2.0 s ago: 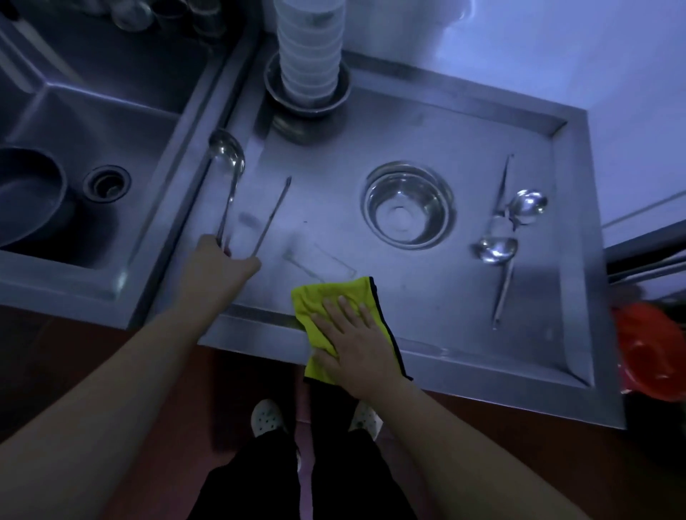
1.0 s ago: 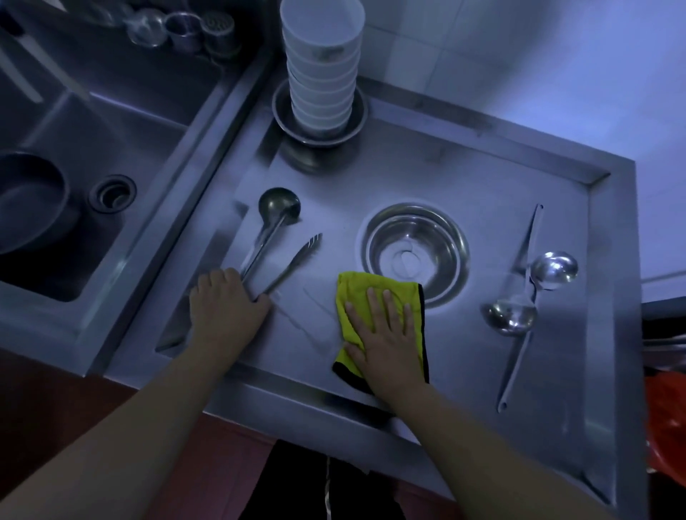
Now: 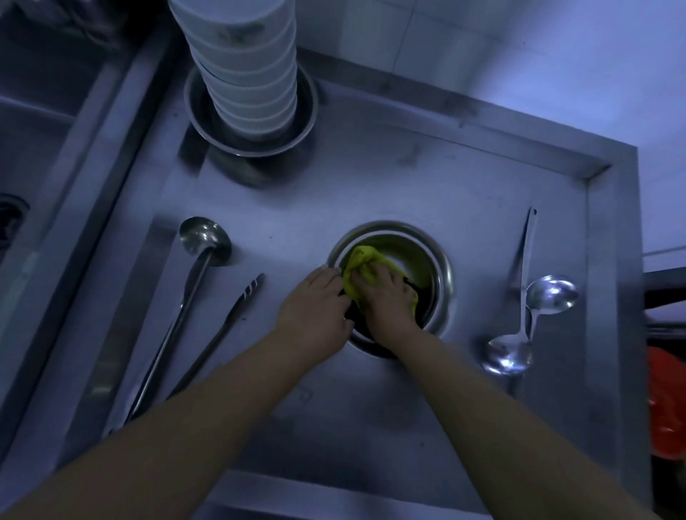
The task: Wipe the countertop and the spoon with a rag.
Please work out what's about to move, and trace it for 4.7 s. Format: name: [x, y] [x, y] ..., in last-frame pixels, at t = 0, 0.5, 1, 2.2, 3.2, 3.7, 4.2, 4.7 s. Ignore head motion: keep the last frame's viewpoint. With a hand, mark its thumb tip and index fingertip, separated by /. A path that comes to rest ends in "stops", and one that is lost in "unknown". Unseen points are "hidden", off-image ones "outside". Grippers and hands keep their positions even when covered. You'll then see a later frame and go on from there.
yellow rag with black trim: [375, 277] [399, 312] [406, 277] [376, 163] [290, 318] [250, 255] [143, 401] [321, 499]
steel ladle and tongs: [191, 319] [191, 319] [191, 319] [191, 319] [180, 328] [13, 288] outside [120, 422]
left hand: [352, 315]/[348, 295] [352, 314]/[346, 297] [358, 315]/[350, 294] [259, 247]/[268, 230] [192, 382]/[146, 367] [35, 349]/outside outside [162, 488]/[96, 512]
right hand: [356, 307]/[348, 272] [398, 314]/[390, 318] [399, 296]/[386, 279] [345, 185]/[349, 158] [272, 349]/[286, 289] [214, 282]/[232, 229] [129, 446]/[105, 401] outside/[283, 490]

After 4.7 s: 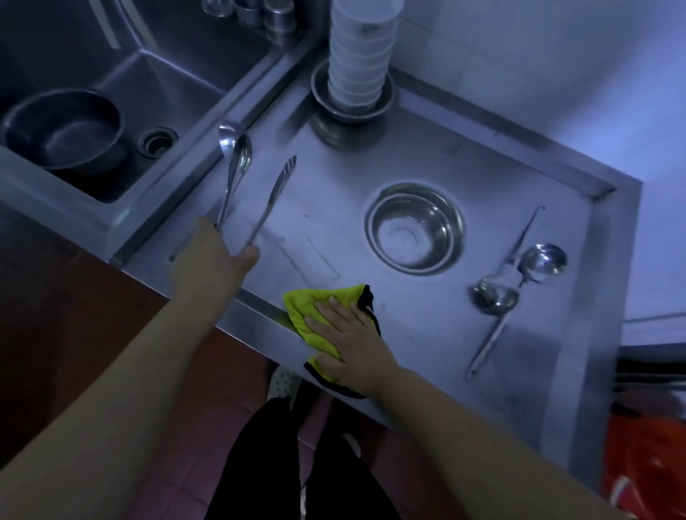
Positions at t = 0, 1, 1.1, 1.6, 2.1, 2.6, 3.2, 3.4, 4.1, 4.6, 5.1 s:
yellow rag with black trim: [330, 327] [531, 430] [545, 415] [541, 409] stops
steel ladle and tongs: [240, 204] [460, 262] [462, 262] [451, 270] [457, 232] [428, 205] [417, 218] [418, 214] [309, 213] [304, 219] [309, 215]
steel ladle: [514, 300] [514, 300] [514, 300] [522, 307] [546, 283] [523, 249] [494, 249] [498, 251] [369, 238] [334, 237] [333, 231]
steel ladle: [510, 263] [510, 263] [510, 263] [510, 263] [510, 263] [510, 263] [504, 246] [509, 246] [373, 232] [337, 231] [337, 228]
left hand: [251, 245]/[216, 240] [443, 295]/[419, 278] [444, 294]/[423, 276] [436, 303]/[418, 284] [441, 269]/[423, 256] [428, 243]/[400, 233] [419, 255]/[392, 251] [418, 253]/[391, 249] [316, 245]/[292, 244] [329, 245]/[305, 241] [336, 267]/[305, 249]
right hand: [314, 351]/[306, 313] [549, 436]/[536, 412] [553, 414]/[558, 396] [534, 333]/[538, 337] [562, 287]/[564, 297] [565, 245]/[567, 228] [549, 252]/[556, 250] [541, 253]/[553, 255] [368, 265]/[361, 263] [333, 261]/[328, 246] [421, 304]/[407, 280]

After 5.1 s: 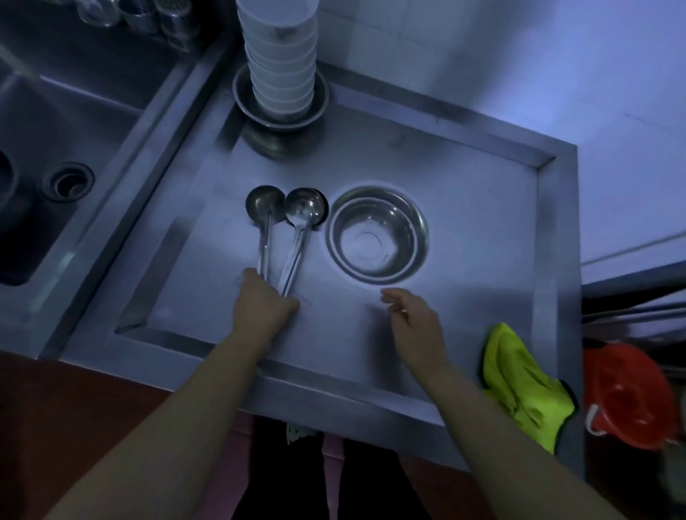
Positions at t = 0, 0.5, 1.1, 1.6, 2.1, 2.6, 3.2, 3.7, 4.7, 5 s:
yellow rag with black trim: [525, 388] [510, 370] [505, 202] [450, 294] [425, 290] [394, 264] [355, 239] [370, 204] [257, 180] [207, 229]
steel ladle and tongs: [265, 252] [305, 237] [367, 191] [362, 184] [282, 190] [244, 187] [261, 191] [235, 185] [80, 170] [49, 177]
steel ladle: [294, 253] [334, 241] [399, 195] [396, 187] [314, 188] [271, 186] [288, 189] [262, 182] [101, 165] [66, 174]
steel ladle: [298, 253] [328, 240] [381, 200] [377, 190] [306, 194] [276, 194] [290, 198] [267, 191] [129, 172] [102, 178]
left hand: [306, 299]/[268, 287] [309, 292]/[300, 279] [368, 246]/[361, 229] [368, 239]/[355, 225] [293, 247]/[279, 229] [256, 245]/[240, 230] [270, 247]/[253, 230] [247, 242]/[229, 224] [113, 231]/[83, 216] [85, 238]/[53, 224]
right hand: [399, 319]/[381, 298] [492, 375]/[496, 350] [489, 205]/[493, 183] [433, 308]/[427, 269] [414, 283]/[403, 268] [380, 256]/[379, 252] [350, 257]/[342, 233] [373, 218]/[362, 196] [235, 196]/[243, 161] [177, 250]/[187, 207]

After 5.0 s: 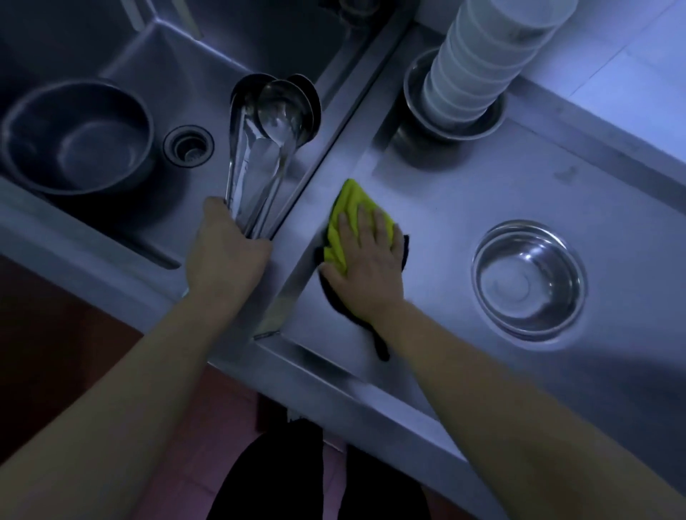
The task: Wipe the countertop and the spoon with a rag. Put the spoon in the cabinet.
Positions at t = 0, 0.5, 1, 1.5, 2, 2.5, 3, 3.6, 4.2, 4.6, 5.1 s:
yellow rag with black trim: [359, 244] [334, 353] [540, 464] outside outside outside outside hidden hidden hidden hidden
steel ladle and tongs: [240, 169] [243, 210] [468, 308] [609, 390] [666, 433] outside outside hidden hidden hidden hidden
steel ladle: [272, 176] [279, 215] [498, 320] [634, 405] outside outside outside hidden hidden hidden hidden
steel ladle: [279, 174] [287, 212] [505, 319] [642, 404] outside outside outside hidden hidden hidden hidden
left hand: [257, 240]/[233, 221] [265, 285]/[237, 270] [460, 382]/[444, 364] [587, 464]/[574, 440] [634, 512]/[621, 486] outside outside unknown
right hand: [325, 262]/[342, 215] [312, 399]/[312, 340] [513, 497]/[516, 436] outside outside outside outside unknown

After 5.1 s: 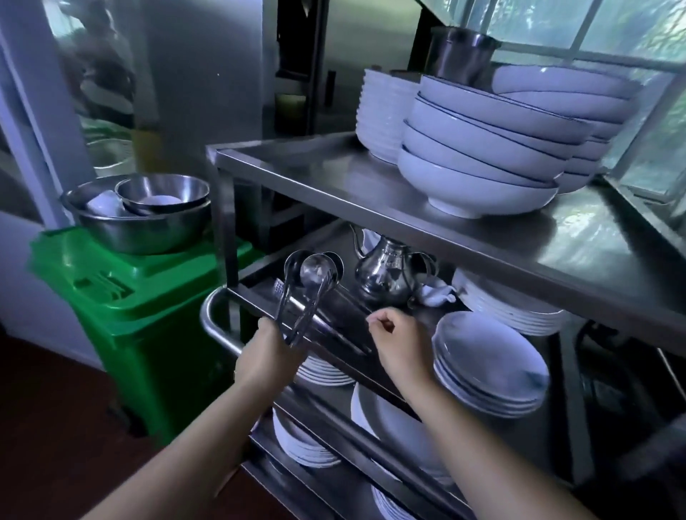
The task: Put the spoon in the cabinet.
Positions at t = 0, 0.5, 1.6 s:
steel ladle and tongs: [285, 295] [282, 267] [317, 279]
steel ladle: [311, 300] [299, 272] [350, 298]
steel ladle: [315, 300] [302, 272] [353, 300]
left hand: [301, 346]/[274, 339] [296, 306]/[273, 293] [326, 304]/[347, 295]
right hand: [373, 320]/[364, 324] [353, 304]/[346, 304] [356, 325]/[367, 311]

